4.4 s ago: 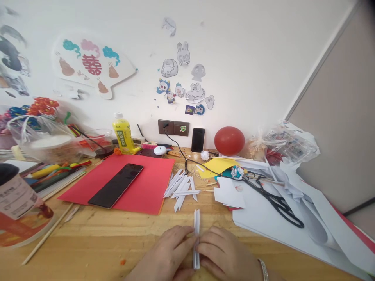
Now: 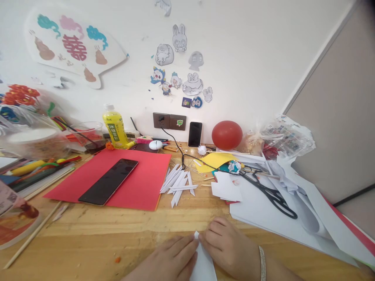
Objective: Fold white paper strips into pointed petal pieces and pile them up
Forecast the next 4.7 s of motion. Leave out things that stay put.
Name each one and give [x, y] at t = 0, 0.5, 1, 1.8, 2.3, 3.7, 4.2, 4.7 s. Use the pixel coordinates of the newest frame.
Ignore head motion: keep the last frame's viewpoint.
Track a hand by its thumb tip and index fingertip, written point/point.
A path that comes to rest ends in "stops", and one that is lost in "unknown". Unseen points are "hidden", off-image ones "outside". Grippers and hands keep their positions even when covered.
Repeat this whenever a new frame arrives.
white folded paper piece: [203, 261] [203, 264] [201, 245] [196, 237] [196, 238] [208, 253] [207, 255] [208, 259]
left hand: [192, 269]/[200, 255] [194, 279]/[200, 253] [186, 272]/[197, 238] [196, 276]/[205, 263] [201, 279]/[206, 262] [195, 264]/[199, 258] [193, 275]/[199, 252] [188, 272]/[197, 257]
right hand: [204, 241]/[205, 250] [204, 248]/[197, 237] [214, 258]/[208, 254] [204, 252]/[206, 249] [209, 247]/[208, 248] [207, 228]/[213, 229] [208, 238]/[201, 233] [202, 238]/[197, 240]

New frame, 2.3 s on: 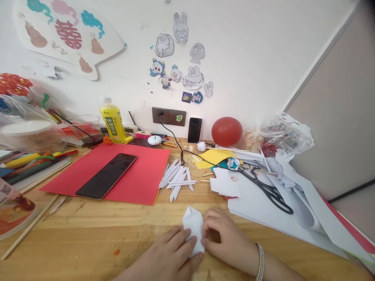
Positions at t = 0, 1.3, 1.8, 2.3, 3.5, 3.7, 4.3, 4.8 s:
white folded paper piece: [194, 232] [205, 246] [205, 248] [205, 251] [206, 257] [206, 254] [193, 228] [193, 227]
left hand: [198, 270]/[203, 255] [193, 256]/[197, 251] [191, 266]/[197, 245] [186, 264]/[195, 250] [187, 267]/[197, 247] [188, 265]/[198, 249] [182, 236]/[183, 250] [186, 233]/[184, 242]
right hand: [206, 240]/[205, 242] [205, 222]/[211, 223] [205, 232]/[199, 227] [200, 232]/[195, 234] [203, 245]/[190, 231] [209, 238]/[198, 232] [202, 243]/[206, 237] [203, 227]/[206, 235]

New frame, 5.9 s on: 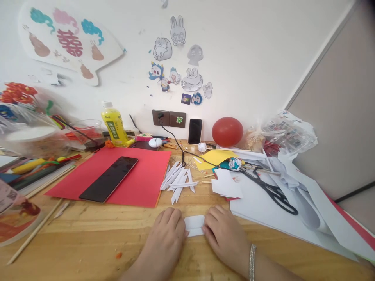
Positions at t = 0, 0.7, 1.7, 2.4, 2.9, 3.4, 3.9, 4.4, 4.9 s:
white folded paper piece: [194, 226] [192, 225] [192, 227] [192, 227] [191, 228] [193, 232] [192, 234] [192, 231] [193, 230]
left hand: [179, 227]/[182, 235] [179, 227]/[182, 233] [176, 249]/[189, 238] [171, 256]/[184, 237] [165, 255]/[184, 241] [164, 261]/[192, 247] [169, 259]/[191, 230] [182, 277]/[203, 238] outside/[206, 235]

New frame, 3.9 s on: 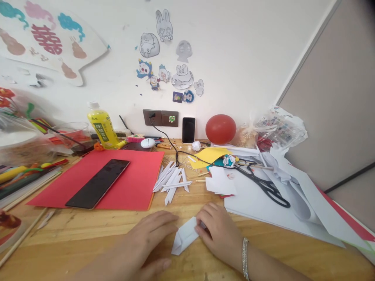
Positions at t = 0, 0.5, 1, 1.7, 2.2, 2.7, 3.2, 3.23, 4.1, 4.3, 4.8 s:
white folded paper piece: [187, 235] [187, 233] [187, 231] [188, 234] [182, 228] [183, 236] [185, 231] [185, 231] [186, 233] [185, 233] [185, 228]
left hand: [163, 263]/[184, 231] [176, 280]/[197, 238] outside/[200, 235] [164, 259]/[187, 251] [169, 249]/[174, 217] [174, 242]/[180, 227] [168, 238]/[175, 234] [168, 237]/[176, 234] [168, 239]/[181, 228] [167, 239]/[178, 230] [170, 230]/[175, 235]
right hand: [199, 227]/[199, 229] [199, 227]/[199, 229] [199, 226]/[199, 228] [200, 226]/[202, 222] [195, 261]/[192, 257] [199, 237]/[191, 238] [194, 236]/[195, 236] [194, 238]/[195, 236] [198, 235]/[193, 233] [198, 234]/[191, 231] [198, 226]/[193, 232]

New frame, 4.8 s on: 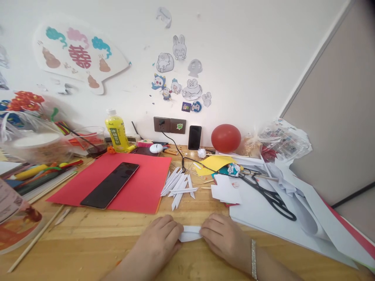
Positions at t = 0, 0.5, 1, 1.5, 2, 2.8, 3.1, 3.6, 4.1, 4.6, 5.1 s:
white folded paper piece: [191, 233] [192, 235] [195, 239] [196, 240] [194, 234] [194, 234] [192, 233] [195, 235] [193, 238] [196, 239] [194, 242]
left hand: [176, 235]/[181, 240] [179, 235]/[179, 250] [183, 237]/[185, 246] [187, 244]/[187, 252] [185, 237]/[185, 249] [178, 233]/[180, 241] [177, 234]/[180, 238] [178, 233]/[187, 236] [183, 245]/[188, 249] [181, 242]/[190, 244] [182, 242]/[185, 248]
right hand: [204, 232]/[199, 238] [201, 232]/[199, 233] [200, 239]/[202, 235] [202, 252]/[201, 236] [206, 231]/[207, 239] [209, 231]/[208, 236] [199, 237]/[197, 238] [216, 238]/[207, 241] [202, 241]/[204, 247] [204, 238]/[205, 235] [203, 242]/[204, 240]

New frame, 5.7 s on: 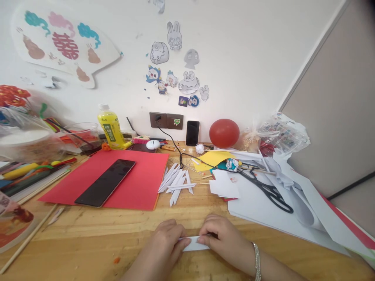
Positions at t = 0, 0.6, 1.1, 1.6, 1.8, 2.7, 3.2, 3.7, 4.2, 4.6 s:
left hand: [183, 237]/[182, 249] [188, 243]/[186, 267] [182, 234]/[184, 250] [183, 247]/[184, 260] [180, 239]/[181, 253] [181, 235]/[183, 245] [185, 238]/[183, 257] [188, 243]/[185, 261] [185, 243]/[186, 265] [188, 242]/[188, 258]
right hand: [198, 240]/[199, 245] [197, 244]/[196, 250] [203, 234]/[196, 229] [200, 240]/[200, 241] [199, 235]/[201, 240] [191, 239]/[199, 235] [195, 239]/[197, 240] [198, 246]/[200, 253] [197, 240]/[197, 241] [196, 239]/[200, 251]

